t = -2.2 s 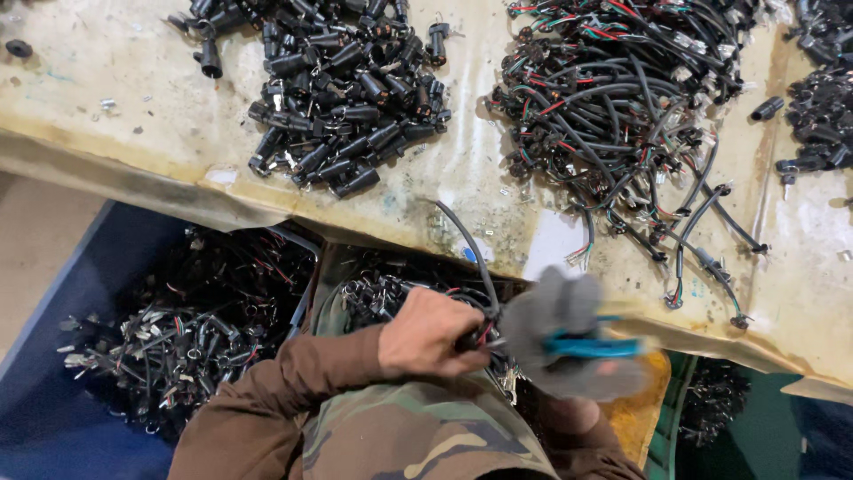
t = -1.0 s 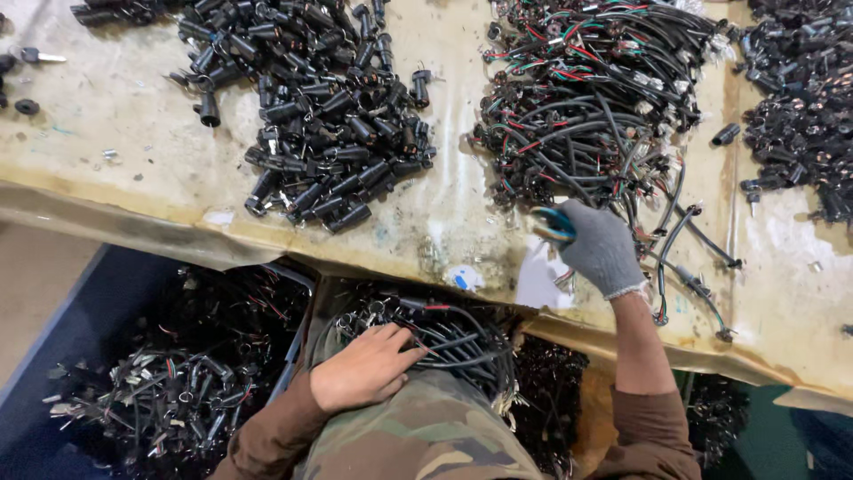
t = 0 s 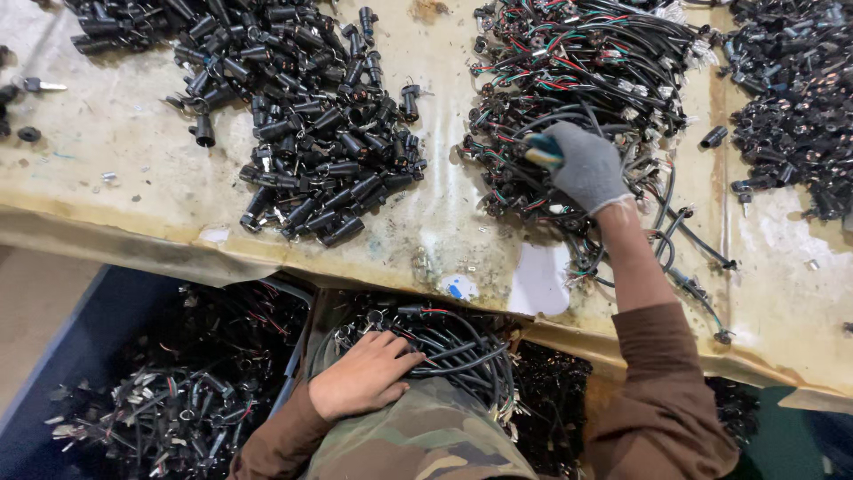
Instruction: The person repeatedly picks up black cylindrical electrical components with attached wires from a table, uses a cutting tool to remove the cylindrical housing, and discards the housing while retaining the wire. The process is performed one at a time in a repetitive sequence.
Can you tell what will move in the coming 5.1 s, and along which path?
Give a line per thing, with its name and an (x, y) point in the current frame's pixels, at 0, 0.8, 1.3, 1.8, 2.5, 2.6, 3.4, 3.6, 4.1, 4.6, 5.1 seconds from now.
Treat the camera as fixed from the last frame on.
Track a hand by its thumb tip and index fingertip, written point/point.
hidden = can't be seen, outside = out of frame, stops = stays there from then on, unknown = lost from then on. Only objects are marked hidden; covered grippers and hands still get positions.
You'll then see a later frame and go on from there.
blue-handled pliers: (542, 151) (467, 256) (474, 252) (564, 301) (589, 338) (568, 329) (528, 237) (618, 256) (469, 259) (466, 251) (530, 291)
black cylindrical housing: hidden hidden (431, 272) (445, 312) (461, 352) (472, 371) hidden hidden hidden hidden hidden
black sleeved cable with connector: hidden (560, 238) (566, 242) (551, 211) (478, 282) (487, 285) hidden hidden hidden hidden hidden
black cylindrical housing: hidden hidden (360, 235) (360, 235) (360, 235) (360, 235) (360, 235) (360, 235) (389, 234) (439, 299) (440, 306)
black sleeved cable with connector: hidden hidden hidden hidden hidden hidden hidden (538, 276) (520, 193) (506, 169) (499, 210)
left hand: (403, 390)/(421, 357) (379, 197)/(379, 184) (439, 284)/(432, 254) (465, 330)/(464, 316) (473, 359)/(468, 342) (483, 388)/(474, 364) (421, 384)/(431, 362) (408, 349)/(421, 322) (394, 249)/(395, 222) (448, 309)/(455, 311) (463, 332)/(467, 307)
right hand: (551, 153)/(551, 131) (471, 265)/(468, 243) (468, 259)/(477, 249) (499, 290)/(497, 287) (546, 345)/(543, 334) (584, 348)/(551, 349) (525, 240)/(533, 220) (648, 231)/(638, 227) (474, 270)/(469, 240) (468, 266)/(467, 237) (477, 285)/(481, 276)

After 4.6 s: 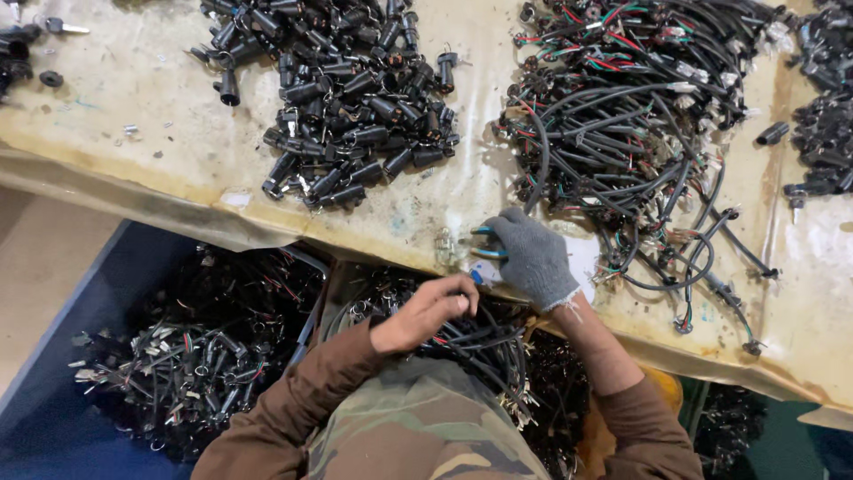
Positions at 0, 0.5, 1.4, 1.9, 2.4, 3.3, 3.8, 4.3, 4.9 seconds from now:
blue-handled pliers: (489, 243) (558, 298) (514, 319) (505, 319) (589, 385) outside (505, 234) (489, 245) (512, 247)
black cylindrical housing: (460, 296) (461, 306) (464, 321) (462, 327) (483, 387) hidden hidden hidden hidden
black sleeved cable with connector: (544, 160) (534, 207) (450, 259) (434, 275) (493, 326) hidden hidden hidden hidden
black cylindrical housing: hidden hidden hidden hidden hidden hidden hidden (480, 185) (467, 286)
black sleeved cable with connector: hidden hidden hidden hidden hidden (752, 130) (585, 218) (571, 209) (588, 222)
left hand: (466, 304)/(472, 306) (480, 332)/(486, 305) (472, 343)/(466, 317) (473, 347)/(459, 325) (493, 407)/(503, 382) (474, 173)/(475, 139) (457, 154)/(469, 126) (477, 197)/(484, 167) (469, 280)/(481, 296)
right hand: (490, 259)/(492, 229) (501, 285)/(506, 276) (474, 318)/(483, 311) (482, 323)/(490, 315) (589, 386)/(552, 387) (812, 113)/(852, 134) (486, 242)/(500, 230) (487, 257)/(490, 234) (504, 257)/(508, 239)

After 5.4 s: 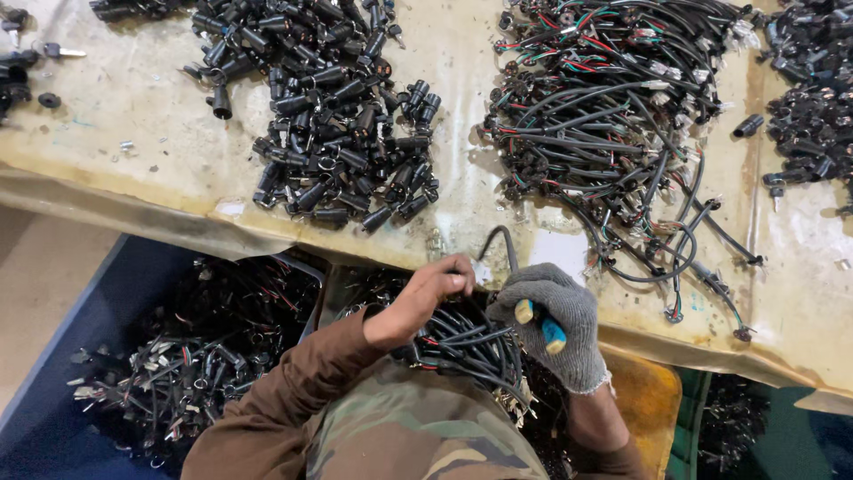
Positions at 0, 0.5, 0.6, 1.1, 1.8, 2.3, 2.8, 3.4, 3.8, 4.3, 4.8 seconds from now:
blue-handled pliers: (538, 324) (513, 335) (514, 328) (534, 332) (525, 323) (604, 345) (609, 325) (500, 143) (483, 243) (472, 238) (539, 282)
black cylindrical housing: (460, 287) (462, 332) (466, 344) (471, 334) (459, 325) (482, 366) (474, 352) hidden hidden hidden hidden
black sleeved cable with connector: (503, 232) (472, 261) (465, 269) (471, 266) (459, 268) (477, 304) (494, 315) hidden hidden hidden hidden
black cylindrical housing: hidden hidden hidden hidden hidden hidden (411, 207) (411, 207) (424, 203) (462, 277) (446, 300)
black sleeved cable with connector: hidden hidden hidden hidden hidden hidden hidden hidden (572, 189) (561, 185) (542, 203)
left hand: (461, 282)/(468, 288) (467, 362)/(468, 335) (466, 373)/(463, 343) (472, 361)/(456, 333) (469, 343)/(462, 314) (490, 383)/(475, 361) (480, 379)/(478, 357) (425, 337)/(442, 302) (424, 226)/(414, 203) (453, 268)/(475, 277) (471, 319)/(468, 299)
right hand: (495, 304)/(506, 289) (492, 349)/(489, 325) (494, 353)/(488, 326) (499, 335)/(499, 325) (476, 323)/(493, 306) (619, 368)/(576, 369) (626, 329)/(588, 336) (492, 144)/(497, 141) (482, 255)/(481, 235) (466, 250)/(477, 221) (487, 269)/(487, 264)

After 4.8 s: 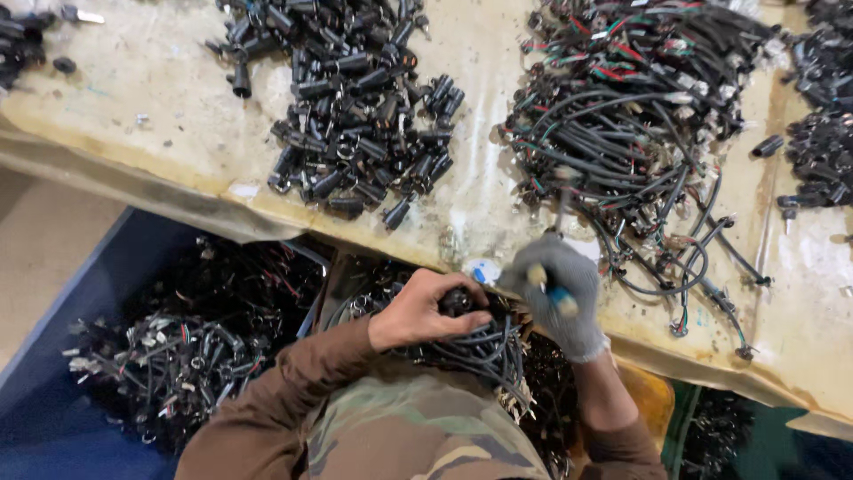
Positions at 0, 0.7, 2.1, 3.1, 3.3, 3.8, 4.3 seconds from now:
blue-handled pliers: (552, 291) (598, 360) (576, 338) (509, 311) (595, 343) (585, 385) (554, 181)
black cylindrical housing: (456, 303) (476, 344) (476, 322) (463, 317) (473, 326) (478, 368) hidden
black sleeved cable with connector: (561, 211) (530, 287) (527, 279) (516, 263) (528, 278) (535, 300) hidden
left hand: (479, 322)/(477, 301) (486, 359)/(483, 341) (491, 336)/(484, 318) (474, 330)/(460, 306) (479, 335)/(478, 321) (496, 381)/(504, 356) (439, 365)/(459, 348)
right hand: (499, 273)/(500, 268) (582, 358)/(561, 344) (524, 322)/(532, 308) (474, 307)/(479, 302) (602, 351)/(569, 330) (567, 387)/(548, 390) (542, 182)/(551, 172)

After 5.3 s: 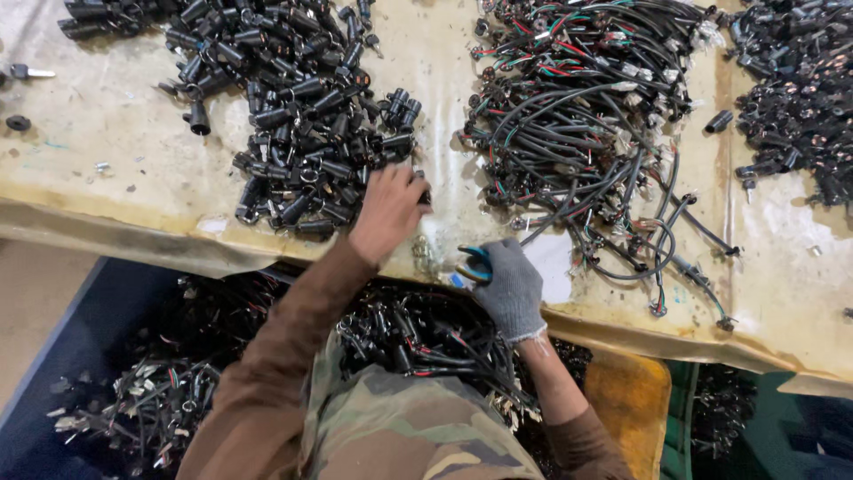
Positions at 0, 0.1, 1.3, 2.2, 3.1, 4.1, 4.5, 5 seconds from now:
blue-handled pliers: (475, 264) (477, 263) (482, 331) (508, 323) (578, 325) (633, 217) (477, 247) (473, 248)
black cylindrical housing: (420, 195) (424, 208) (444, 340) (450, 311) (470, 350) hidden hidden hidden
black sleeved cable with connector: (553, 217) (556, 222) (434, 247) (462, 226) (458, 269) hidden hidden hidden
black cylindrical housing: hidden hidden (382, 187) (382, 187) (382, 187) (382, 187) (389, 194) (438, 280)
left hand: (430, 210)/(423, 190) (438, 224)/(430, 193) (448, 361)/(435, 334) (457, 329)/(441, 311) (479, 367)/(473, 345) (423, 348)/(432, 307) (404, 198)/(396, 185) (428, 266)/(455, 274)
right hand: (472, 279)/(482, 262) (473, 264)/(481, 245) (460, 358)/(464, 329) (475, 331)/(477, 308) (602, 350)/(559, 337) (567, 194)/(585, 198) (459, 257)/(476, 243) (467, 255)/(480, 241)

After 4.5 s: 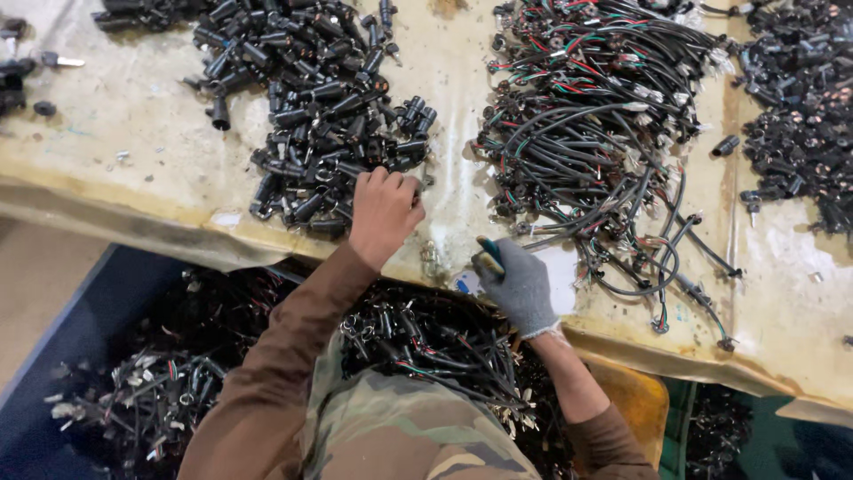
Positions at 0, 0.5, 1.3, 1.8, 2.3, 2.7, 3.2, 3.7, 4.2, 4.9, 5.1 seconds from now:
blue-handled pliers: (489, 253) (485, 255) (500, 337) (585, 330) (604, 339) (607, 271) (668, 269) (478, 267) (494, 281) (490, 310) (525, 331)
black cylindrical housing: (412, 195) (462, 275) (469, 344) (484, 350) (488, 364) (420, 373) hidden hidden hidden hidden hidden
black sleeved cable with connector: (573, 232) (577, 233) (484, 254) (492, 282) (486, 292) (482, 353) hidden hidden hidden hidden hidden
black cylindrical housing: (385, 225) (385, 225) (385, 225) (385, 225) (385, 225) (385, 225) (380, 223) (427, 254) (458, 297) (451, 316) (463, 322)
black sleeved cable with connector: hidden hidden hidden hidden hidden hidden (630, 188) (542, 194) (540, 203) (461, 243) (497, 250)
left hand: (420, 202)/(413, 189) (444, 267)/(469, 277) (467, 367)/(469, 343) (489, 374)/(478, 351) (492, 392)/(477, 364) (435, 402)/(431, 385) (397, 254)/(389, 230) (445, 269)/(429, 247) (451, 291)/(467, 301) (459, 346)/(446, 328) (469, 345)/(457, 330)
right hand: (471, 262)/(488, 250) (479, 262)/(491, 248) (482, 342)/(481, 319) (612, 345)/(562, 332) (612, 334)/(573, 351) (562, 252)/(567, 256) (605, 232)/(596, 230) (482, 284)/(484, 254) (485, 285)/(494, 262) (459, 317)/(468, 302) (483, 337)/(497, 319)

